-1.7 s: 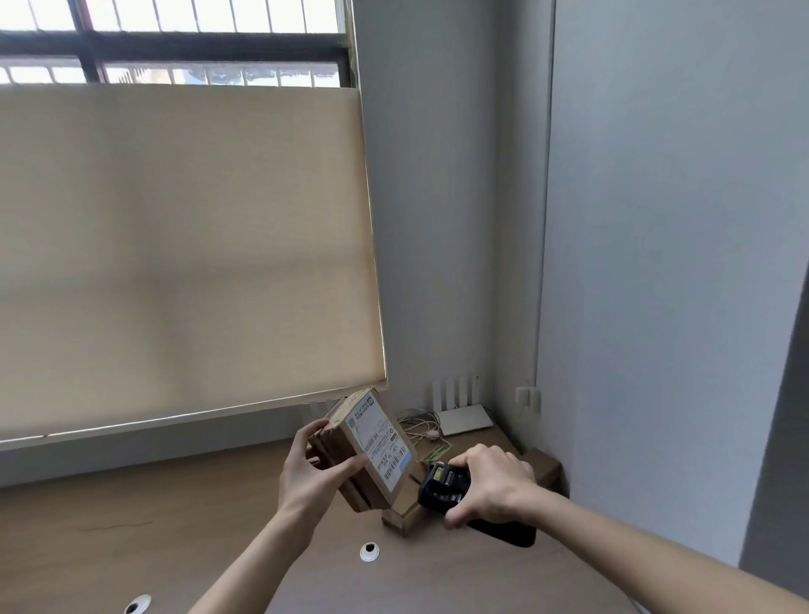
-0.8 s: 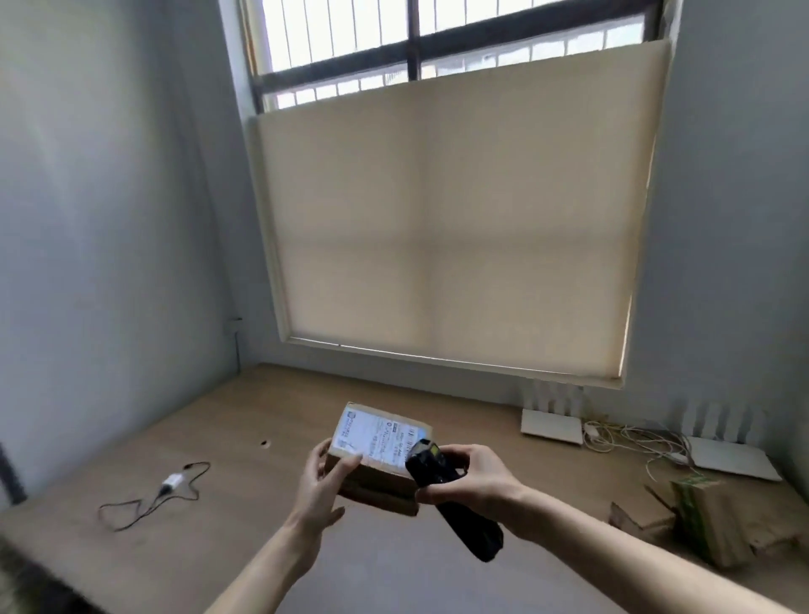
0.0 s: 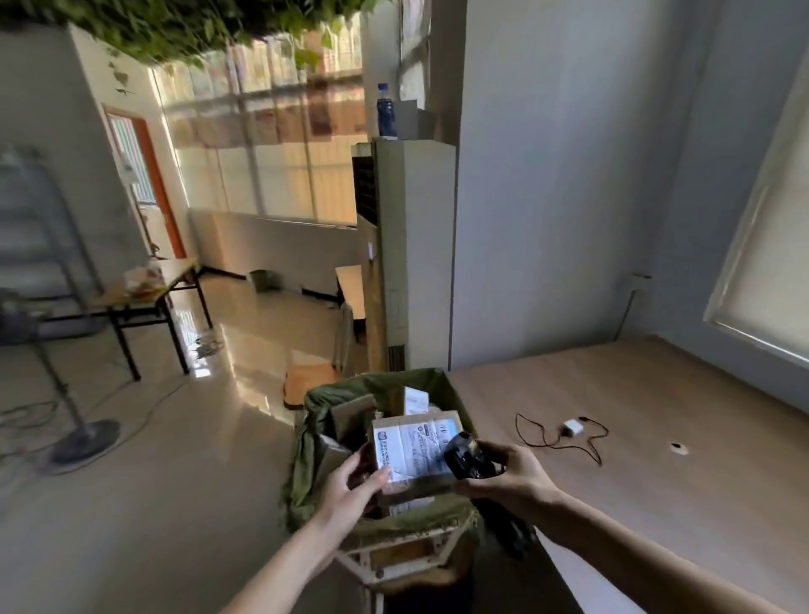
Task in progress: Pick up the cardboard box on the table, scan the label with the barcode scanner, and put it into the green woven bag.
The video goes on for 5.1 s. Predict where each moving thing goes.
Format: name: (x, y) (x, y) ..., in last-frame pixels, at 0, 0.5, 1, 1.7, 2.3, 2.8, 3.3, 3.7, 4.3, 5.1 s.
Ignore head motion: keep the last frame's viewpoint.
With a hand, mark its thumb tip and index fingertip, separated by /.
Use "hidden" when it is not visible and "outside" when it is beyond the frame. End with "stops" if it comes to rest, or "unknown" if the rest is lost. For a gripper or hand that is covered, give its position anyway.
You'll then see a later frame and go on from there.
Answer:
black handheld barcode scanner: (489, 492) (388, 429) (381, 448) (498, 394) hidden hidden hidden hidden hidden hidden
cardboard box with clear tape and white label: (417, 454) (345, 412) (336, 436) (328, 417) hidden hidden hidden hidden hidden hidden
left hand: (391, 470)/(372, 447) (326, 431)/(309, 430) (313, 451)/(302, 451) (412, 365)/(413, 348) outside unknown
right hand: (456, 494)/(461, 452) (367, 434)/(372, 417) (362, 451)/(367, 436) (467, 394)/(493, 374) outside unknown

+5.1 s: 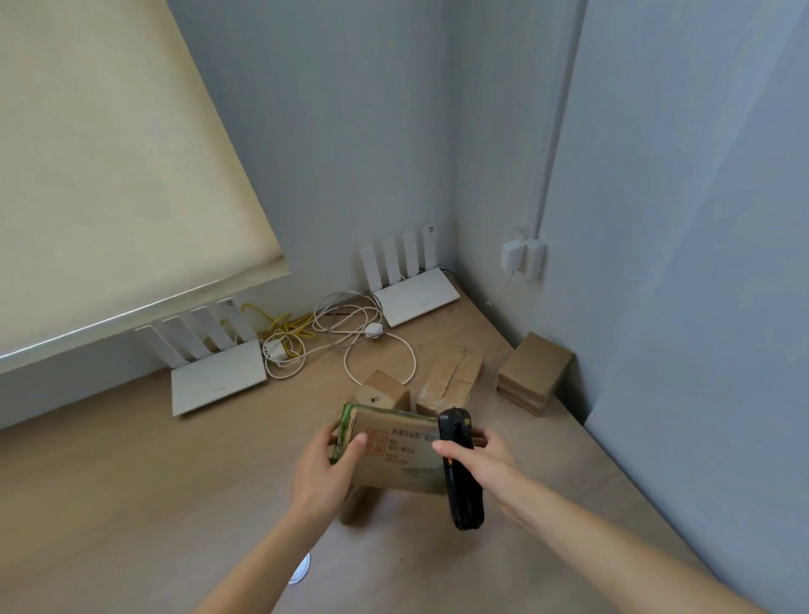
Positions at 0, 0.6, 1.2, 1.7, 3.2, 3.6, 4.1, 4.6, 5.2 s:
black handheld barcode scanner: (460, 468) outside hidden hidden hidden hidden hidden hidden hidden
cardboard box with green tape: (394, 449) outside hidden hidden hidden hidden hidden hidden hidden
left hand: (363, 432)/(349, 421) outside unknown
right hand: (433, 444)/(457, 432) outside unknown

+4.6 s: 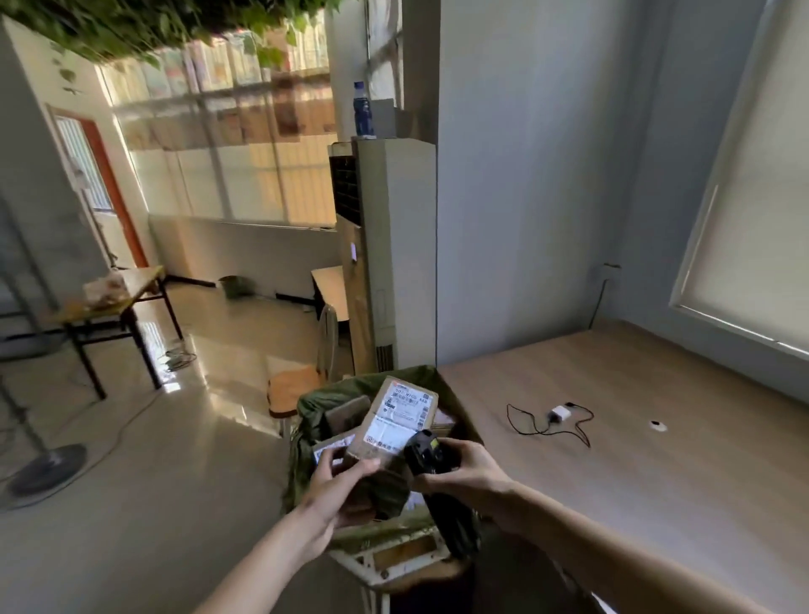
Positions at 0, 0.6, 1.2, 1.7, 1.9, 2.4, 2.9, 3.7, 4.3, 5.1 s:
black handheld barcode scanner: (440, 491) (403, 417) (391, 398) (383, 391) (384, 388) (420, 378) (672, 491) hidden hidden hidden
cardboard box with green tape: (392, 437) (370, 384) (365, 366) (358, 368) (349, 368) (343, 353) (369, 352) hidden hidden hidden
left hand: (386, 464)/(358, 445) (360, 398)/(344, 399) (353, 375)/(344, 376) (348, 375)/(345, 377) (343, 371)/(342, 372) (367, 345)/(370, 341) (555, 367)/(556, 359) outside unknown
right hand: (415, 488)/(419, 458) (385, 415)/(388, 401) (374, 396)/(379, 385) (365, 389)/(374, 385) (368, 385)/(377, 383) (399, 374)/(413, 368) (625, 463)/(664, 462) unknown

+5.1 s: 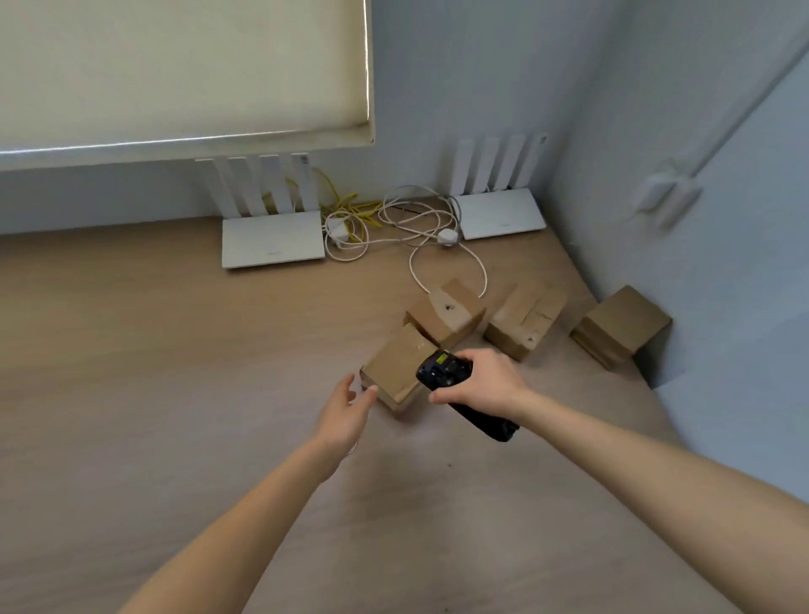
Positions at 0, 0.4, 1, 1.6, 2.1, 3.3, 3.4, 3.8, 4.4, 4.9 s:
black handheld barcode scanner: (466, 395) (444, 375) (449, 442) hidden hidden hidden hidden hidden hidden hidden
small cardboard box with white label: (398, 368) (396, 376) (361, 408) hidden hidden hidden hidden hidden hidden hidden
left hand: (373, 384)/(351, 374) (363, 370)/(367, 377) (310, 438)/(315, 395) unknown
right hand: (423, 398)/(441, 371) (410, 376)/(433, 348) (398, 429)/(432, 382) unknown

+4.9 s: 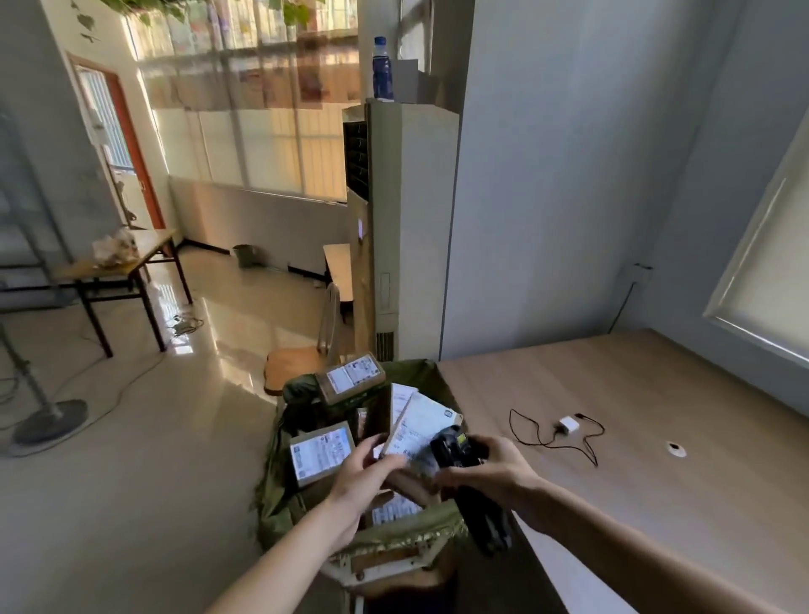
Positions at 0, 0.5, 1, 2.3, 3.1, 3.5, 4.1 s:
black handheld barcode scanner: (470, 489) (467, 451) (483, 452) hidden hidden hidden hidden
small cardboard box with white label: (420, 442) (435, 429) (441, 438) hidden hidden hidden hidden
left hand: (406, 459)/(389, 438) (433, 439)/(411, 431) (419, 425)/(409, 428) unknown
right hand: (439, 485)/(452, 457) (444, 446)/(457, 430) (456, 449)/(469, 433) unknown

